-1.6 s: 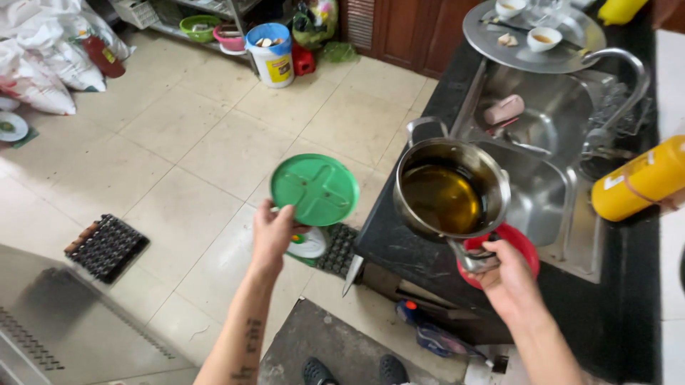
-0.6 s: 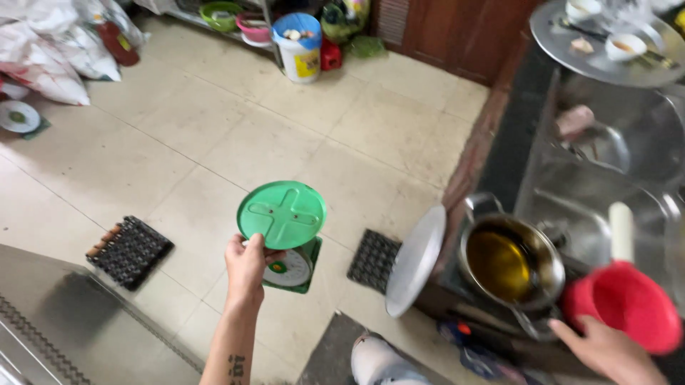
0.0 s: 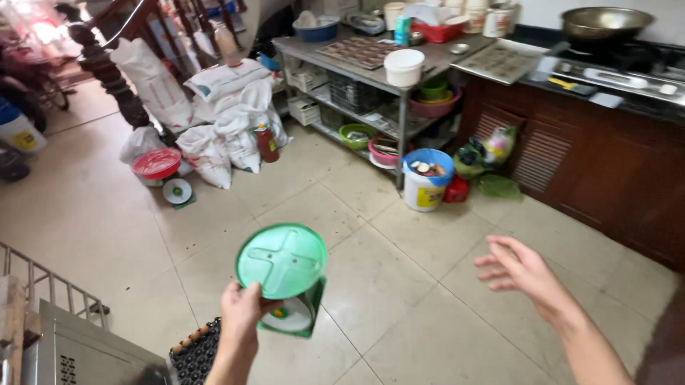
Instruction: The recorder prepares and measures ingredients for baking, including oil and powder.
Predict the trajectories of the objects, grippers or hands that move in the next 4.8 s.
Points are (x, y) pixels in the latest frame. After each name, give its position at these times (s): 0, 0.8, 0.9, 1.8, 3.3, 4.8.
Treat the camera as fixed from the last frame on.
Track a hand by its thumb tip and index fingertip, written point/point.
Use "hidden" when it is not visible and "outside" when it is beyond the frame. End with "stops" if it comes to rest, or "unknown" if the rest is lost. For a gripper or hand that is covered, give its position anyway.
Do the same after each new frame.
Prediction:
green kitchen scale: (285, 278) (293, 128) (302, 111) (364, 24) (425, 48) (425, 48)
white plastic tub: (404, 67) (404, 67) (404, 67) (414, 78) (440, 25) hidden
left hand: (258, 286)/(261, 279) (278, 128)/(282, 130) (287, 109)/(291, 112) (353, 23)/(356, 25) (390, 45)/(389, 50) (272, 35)/(273, 38)
right hand: (498, 248)/(487, 242) (414, 98)/(413, 106) (418, 93)/(417, 100) (426, 91)/(429, 99) (455, 33)/(455, 42) (341, 34)/(343, 36)

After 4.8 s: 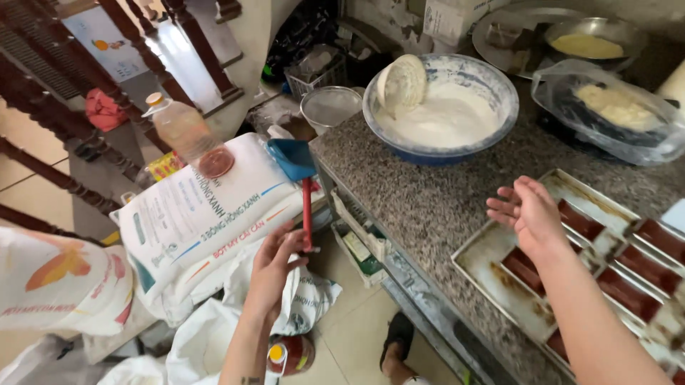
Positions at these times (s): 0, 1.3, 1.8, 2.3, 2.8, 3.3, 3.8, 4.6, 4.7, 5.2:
small cream bowl: (401, 84) (403, 124) (404, 118) (391, 104) (378, 96) (504, 113) outside outside outside outside
blue basin of flour: (441, 109) (426, 125) (418, 114) (422, 131) (414, 129) stops
left hand: (293, 238)/(295, 222) (389, 134)/(385, 112) (386, 120)/(387, 111) (367, 121)/(372, 123) (354, 110)/(358, 113) (467, 120)/(458, 121) outside outside outside outside
right hand: (520, 183)/(519, 178) (480, 156)/(491, 146) (467, 133)/(471, 125) (475, 165)/(486, 152) (506, 188)/(516, 182) outside outside outside outside outside

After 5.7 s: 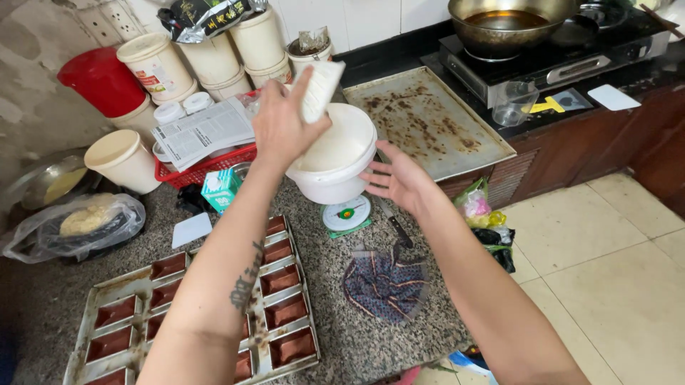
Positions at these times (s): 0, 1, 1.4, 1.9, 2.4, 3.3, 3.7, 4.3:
small cream bowl: (319, 91) outside outside outside outside outside (191, 143) (299, 99)
left hand: (327, 111)/(307, 62) outside outside outside outside outside (142, 140)/(154, 155) (280, 84)/(259, 68)
right hand: (382, 146)/(376, 143) (187, 217)/(183, 220) (104, 283)/(102, 288) (135, 275)/(129, 280) (104, 286)/(100, 291) (252, 195)/(246, 196) (387, 157)/(384, 152) (443, 163)/(436, 157)

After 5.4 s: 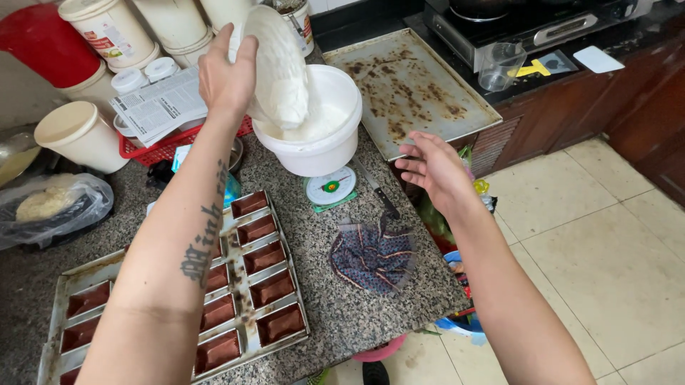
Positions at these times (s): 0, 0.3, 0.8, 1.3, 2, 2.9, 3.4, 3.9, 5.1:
white plastic tub: (310, 122) (310, 122) (310, 122) (310, 122) (310, 122) (310, 122) (337, 130) (362, 137) hidden
small cream bowl: (272, 66) (268, 65) (267, 61) (198, 100) outside hidden hidden hidden hidden
left hand: (251, 41)/(228, 26) (246, 41)/(220, 24) (238, 39)/(215, 30) (126, 84)/(171, 110) outside (56, 342)/(34, 304) unknown
right hand: (418, 137)/(410, 133) (418, 138)/(410, 135) (416, 140)/(408, 137) (336, 164)/(329, 177) (134, 271)/(133, 280) (51, 263)/(27, 285) (376, 143)/(380, 159) (404, 160)/(397, 161) outside

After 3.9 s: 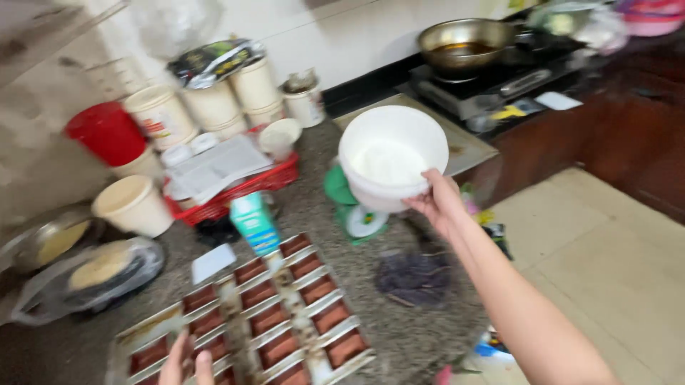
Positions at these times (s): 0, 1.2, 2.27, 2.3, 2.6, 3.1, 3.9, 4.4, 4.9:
white plastic tub: (393, 157) hidden outside outside outside stops
left hand: (204, 357)/(185, 336) outside outside outside outside outside unknown
right hand: (428, 173)/(420, 177) outside outside outside outside unknown

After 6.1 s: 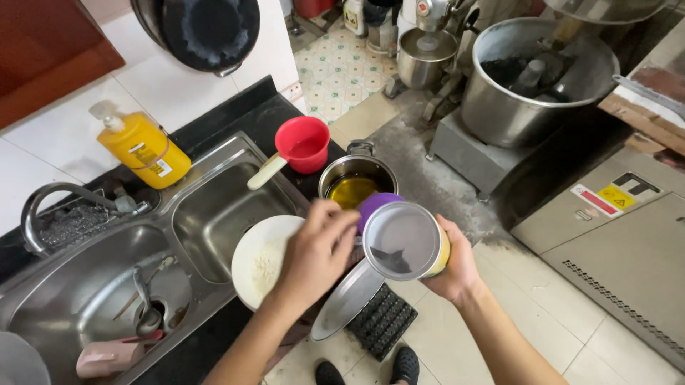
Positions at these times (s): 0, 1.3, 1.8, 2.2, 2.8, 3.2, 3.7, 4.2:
yellow baking powder can: (409, 243) (402, 254) (395, 275) (386, 276) (396, 280) (400, 284) (395, 282) (385, 275)
purple plastic lid: (378, 207) (380, 217) hidden hidden hidden (388, 248) (379, 247) hidden
small metal spoon: hidden hidden (343, 257) (292, 257) (348, 278) (355, 283) (353, 289) (297, 263)
left hand: (353, 231)/(358, 219) (354, 244)/(360, 244) (317, 259)/(327, 253) (257, 263)/(264, 254) (331, 282)/(345, 274) (345, 281)/(354, 276) (346, 284)/(354, 279) (267, 277)/(273, 265)
right hand: (439, 211)/(416, 220) (427, 218)/(409, 239) (431, 249)/(406, 268) (422, 254)/(399, 272) (426, 252)/(406, 267) (426, 252)/(407, 272) (419, 250)/(402, 265) (416, 245)/(396, 266)

